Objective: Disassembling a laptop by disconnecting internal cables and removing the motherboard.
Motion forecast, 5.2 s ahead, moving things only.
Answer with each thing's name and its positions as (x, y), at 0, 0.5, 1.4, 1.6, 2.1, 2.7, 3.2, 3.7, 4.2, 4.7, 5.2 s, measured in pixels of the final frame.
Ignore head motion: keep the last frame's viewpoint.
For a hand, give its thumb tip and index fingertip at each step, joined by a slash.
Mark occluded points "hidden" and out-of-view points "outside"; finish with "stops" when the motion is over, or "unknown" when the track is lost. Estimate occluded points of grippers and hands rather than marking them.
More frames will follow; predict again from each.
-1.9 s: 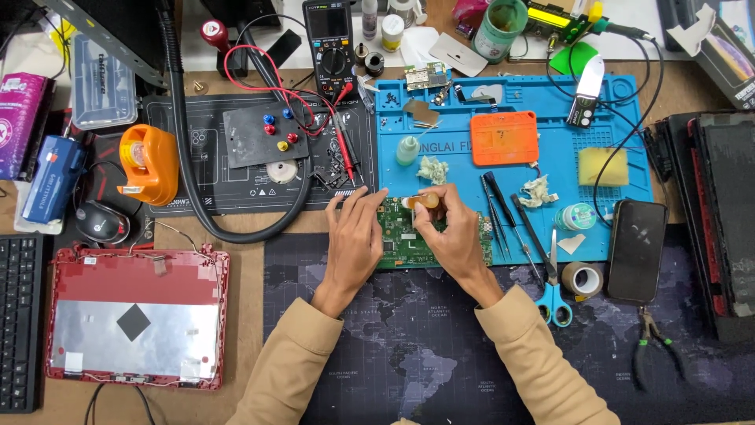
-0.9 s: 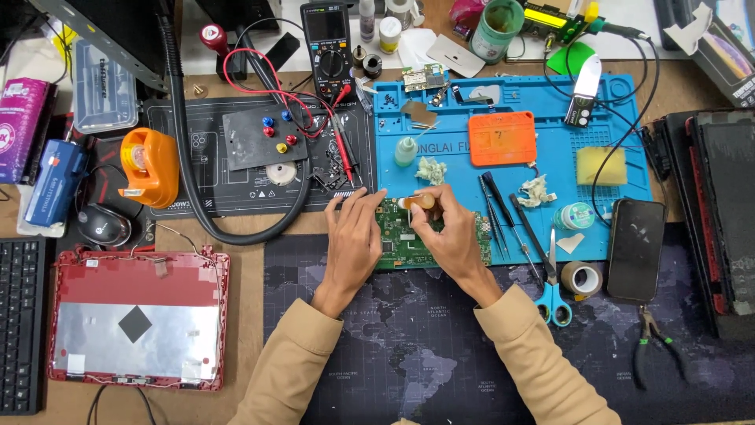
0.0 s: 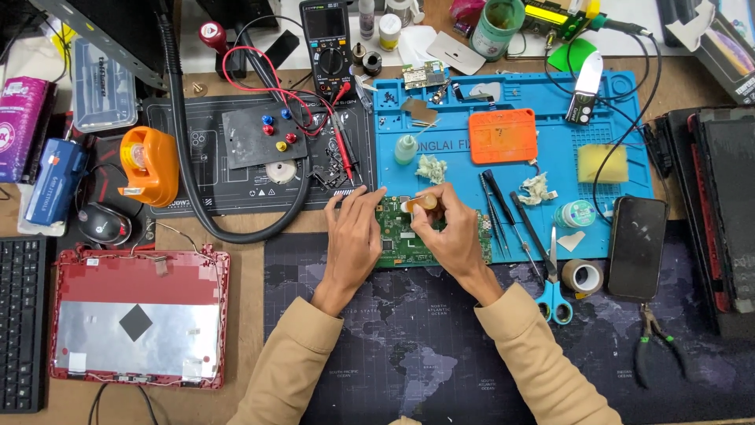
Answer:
small amber flux bottle with needle tip: (422, 203) (442, 195) (568, 157) stops
black hot air gun with hose: (168, 35) (168, 35) (168, 35) (168, 35) (168, 35) outside outside outside (218, 85) (362, 211) (450, 219)
left hand: (369, 216)/(386, 191) (370, 216)/(387, 194) (505, 224)/(533, 216) (501, 219)/(525, 211) (372, 154)/(359, 169) (188, 20)/outside outside (145, 36)/(115, 46) (180, 122)/(166, 99) (285, 198)/(326, 163) (176, 204)/(147, 148)
right hand: (419, 206)/(419, 200) (443, 206)/(453, 190) (569, 166)/(580, 148) (579, 172)/(603, 139) (435, 219)/(431, 210) (336, 302)/(333, 296) (328, 304)/(324, 304) (322, 314)/(321, 312) (326, 323)/(320, 319) (387, 220)/(390, 181) (431, 227)/(441, 196)

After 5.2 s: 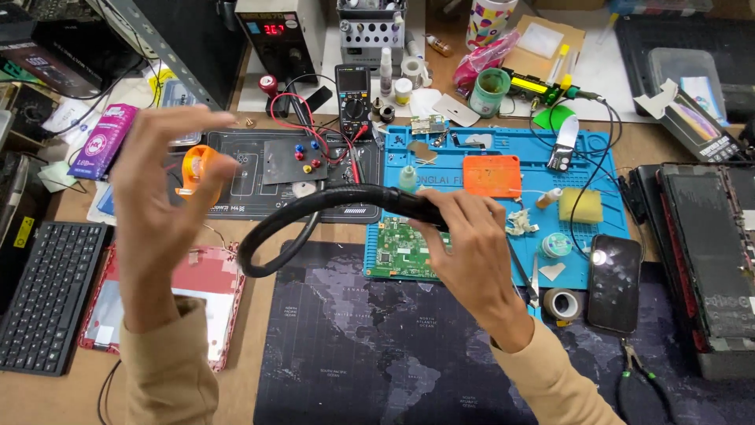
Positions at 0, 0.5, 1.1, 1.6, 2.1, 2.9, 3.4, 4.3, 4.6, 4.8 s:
black hot air gun with hose: (422, 209) (381, 181) (357, 170) (424, 148) (484, 130) (443, 159) (436, 157) (378, 220) (405, 212) (417, 207)
dark board holder plate with coloured knobs: (294, 161) (298, 159) (250, 151) (255, 145) (256, 148) (281, 160) stops
left hand: (236, 159)/(225, 125) (287, 185)/(290, 133) (256, 190)/(240, 140) (253, 183)/(239, 128) (257, 189)/(240, 122) (267, 181)/(275, 145) (274, 178)/(279, 149) (373, 233)/(374, 209) (391, 216)/(395, 216) (395, 210)/(397, 207)
right hand: (412, 222)/(420, 196) (391, 203)/(395, 178) (368, 194)/(371, 170) (429, 165)/(442, 144) (480, 143)/(498, 125) (438, 180)/(457, 158) (435, 183)/(455, 161) (372, 249)/(381, 223) (455, 230)/(447, 217) (496, 232)/(492, 228)

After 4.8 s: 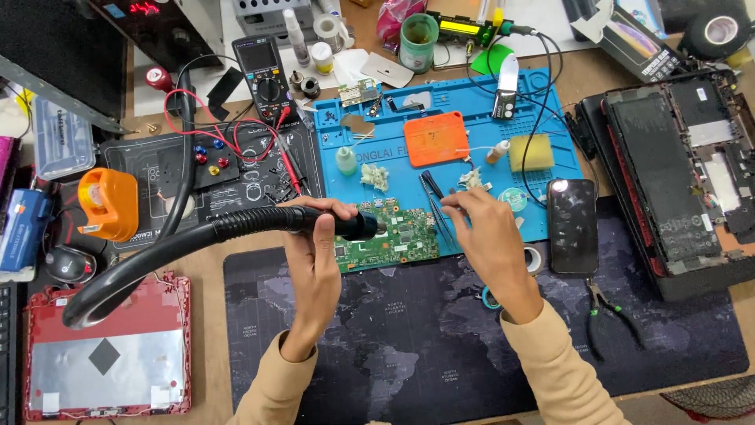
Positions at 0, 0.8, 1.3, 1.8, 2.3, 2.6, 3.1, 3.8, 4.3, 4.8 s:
black hot air gun with hose: (333, 222) (298, 197) (299, 190) (300, 186) (300, 188) (301, 182) (296, 178) stops
metal tweezers: (441, 222) (425, 201) (442, 180) (465, 125) (462, 121) (462, 120) (462, 120) (469, 129) stops
left hand: (323, 214)/(326, 210) (320, 185)/(304, 179) (327, 179)/(311, 172) (325, 175)/(306, 169) (327, 177)/(311, 176) (329, 172)/(313, 172) (326, 172)/(316, 171) (336, 173)/(331, 181) (336, 169)/(331, 178) (336, 174)/(329, 170)
right hand: (448, 205)/(443, 200) (442, 222)/(439, 206) (445, 202)/(445, 192) (459, 134)/(462, 120) (457, 130)/(458, 117) (457, 131)/(457, 117) (457, 129)/(459, 115) (466, 136)/(472, 124) stops

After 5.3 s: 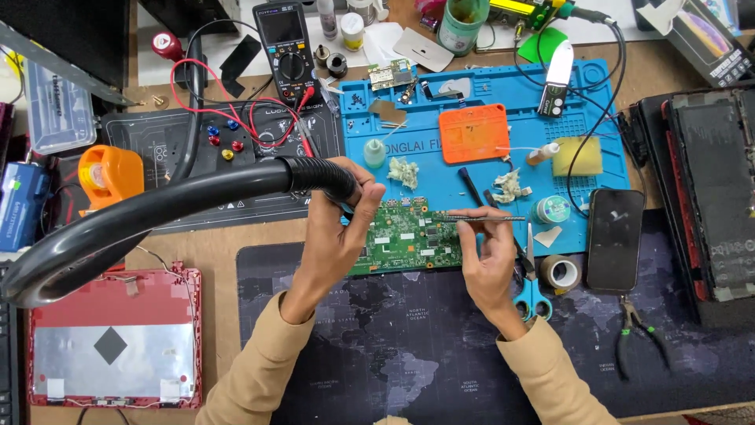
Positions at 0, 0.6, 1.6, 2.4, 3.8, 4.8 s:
metal tweezers: (480, 218) (480, 221) (479, 222) (480, 221) (439, 208) (435, 210)
right hand: (463, 221)/(466, 218) (470, 226)/(474, 222) (470, 226)/(475, 222) (471, 224)/(474, 222) (423, 214)/(427, 210) (421, 215)/(426, 211)

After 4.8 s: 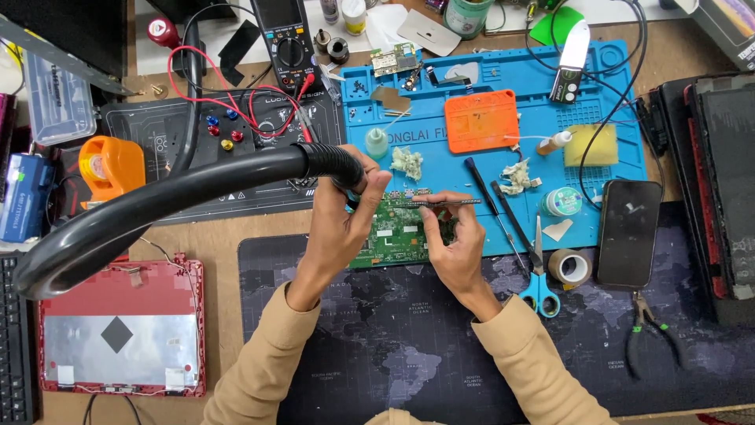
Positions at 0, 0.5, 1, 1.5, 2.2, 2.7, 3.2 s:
metal tweezers: (439, 203) (429, 203) (420, 201) stops
right hand: (424, 208)/(429, 204) (413, 210)/(414, 202) (405, 209)/(405, 201) stops

